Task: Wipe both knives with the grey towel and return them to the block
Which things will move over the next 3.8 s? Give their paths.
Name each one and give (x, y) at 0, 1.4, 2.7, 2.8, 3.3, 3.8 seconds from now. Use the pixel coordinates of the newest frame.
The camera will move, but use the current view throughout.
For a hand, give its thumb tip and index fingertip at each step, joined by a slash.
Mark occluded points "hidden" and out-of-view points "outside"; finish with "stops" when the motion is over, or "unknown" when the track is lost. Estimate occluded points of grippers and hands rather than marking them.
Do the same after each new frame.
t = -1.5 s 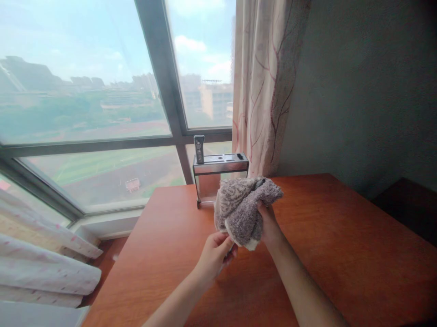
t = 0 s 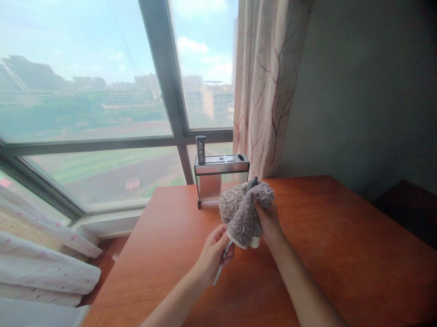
grey patterned towel: (244, 214) (243, 211) (241, 213) (235, 215) (226, 221) (237, 221)
black-handled honing steel: (234, 234) (249, 181) (232, 240) (229, 241) (223, 185) (246, 185)
left hand: (233, 231)/(232, 240) (230, 230)/(230, 240) (236, 239)/(234, 246) (237, 239)/(230, 244) (219, 227)/(219, 214) (228, 240)/(238, 234)
right hand: (252, 199)/(252, 196) (250, 198)/(250, 195) (258, 204)/(245, 202) (249, 205)/(241, 202) (229, 214)/(228, 206) (239, 208)/(240, 203)

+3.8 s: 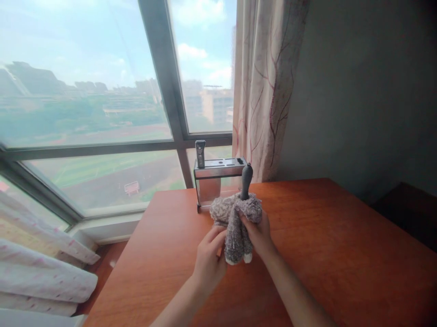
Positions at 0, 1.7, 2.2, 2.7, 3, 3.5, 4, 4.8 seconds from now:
grey patterned towel: (236, 225) (225, 234) stops
black-handled honing steel: (245, 189) hidden hidden hidden (210, 111) (221, 148) (220, 157) (220, 157)
right hand: (238, 212)/(239, 207) (225, 222)/(226, 216) stops

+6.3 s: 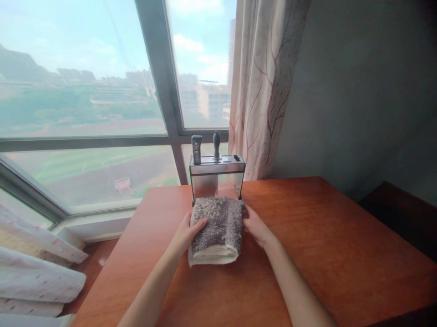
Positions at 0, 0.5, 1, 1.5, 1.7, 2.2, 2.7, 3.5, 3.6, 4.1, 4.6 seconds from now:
grey patterned towel: (217, 231) (220, 241) (220, 242) (226, 258) (228, 261) (228, 266) (227, 261) (227, 257) (227, 258) (227, 261) (229, 267)
left hand: (207, 218)/(204, 213) (207, 227)/(204, 224) (207, 222)/(203, 216) (208, 252)/(217, 218) (215, 254)/(221, 218) (211, 222)/(216, 218) (212, 224)/(214, 214) (208, 227)/(213, 213) (208, 227)/(213, 213) (207, 223)/(215, 216) (205, 219)/(219, 221)
right hand: (233, 220)/(232, 206) (239, 222)/(236, 217) (236, 227)/(230, 223) (240, 220)/(236, 215) (239, 216)/(235, 211) (237, 219)/(233, 218) (241, 216)/(239, 210) (204, 305)/(201, 292) (197, 317)/(194, 292) (223, 304)/(217, 307) (208, 326)/outside

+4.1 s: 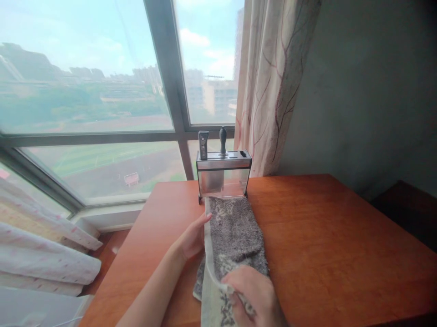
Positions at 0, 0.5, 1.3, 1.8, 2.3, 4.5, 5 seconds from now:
grey patterned towel: (232, 253) (234, 259) (256, 257) (255, 259) (254, 267) (250, 265) (232, 264)
left hand: (213, 216)/(220, 210) (210, 213)/(224, 215) (211, 230)/(204, 208) (214, 263)/(206, 232) (227, 269)/(232, 257) unknown
right hand: (229, 293)/(223, 295) (214, 312)/(213, 322) (338, 269)/(325, 267) (323, 284)/(320, 265) (301, 251)/(299, 252) (279, 208)/(278, 206) (226, 197)/(226, 196)

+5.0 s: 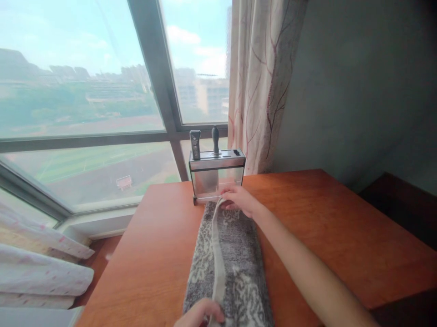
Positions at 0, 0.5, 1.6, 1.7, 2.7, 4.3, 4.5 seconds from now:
grey patterned towel: (229, 265) (226, 265) (225, 284) (225, 284) (276, 230) stops
black-handled honing steel: (216, 144) (216, 144) (216, 144) (216, 144) (216, 144) (265, 142) (264, 142)
clear and steel knife block: (217, 174) (217, 174) (217, 174) (217, 174) (217, 174) (262, 172) (260, 173)
right hand: (221, 197)/(221, 196) (242, 204)/(242, 199) outside unknown

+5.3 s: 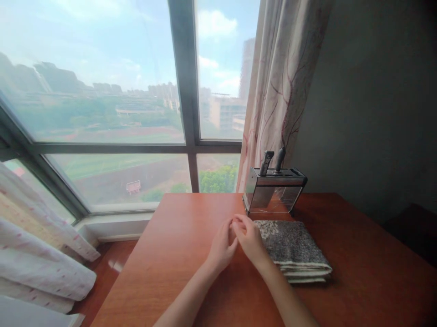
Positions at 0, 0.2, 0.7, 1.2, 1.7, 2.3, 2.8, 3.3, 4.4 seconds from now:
right hand: (238, 224)/(235, 218) (230, 227)/(225, 231) (232, 230)/(228, 237) stops

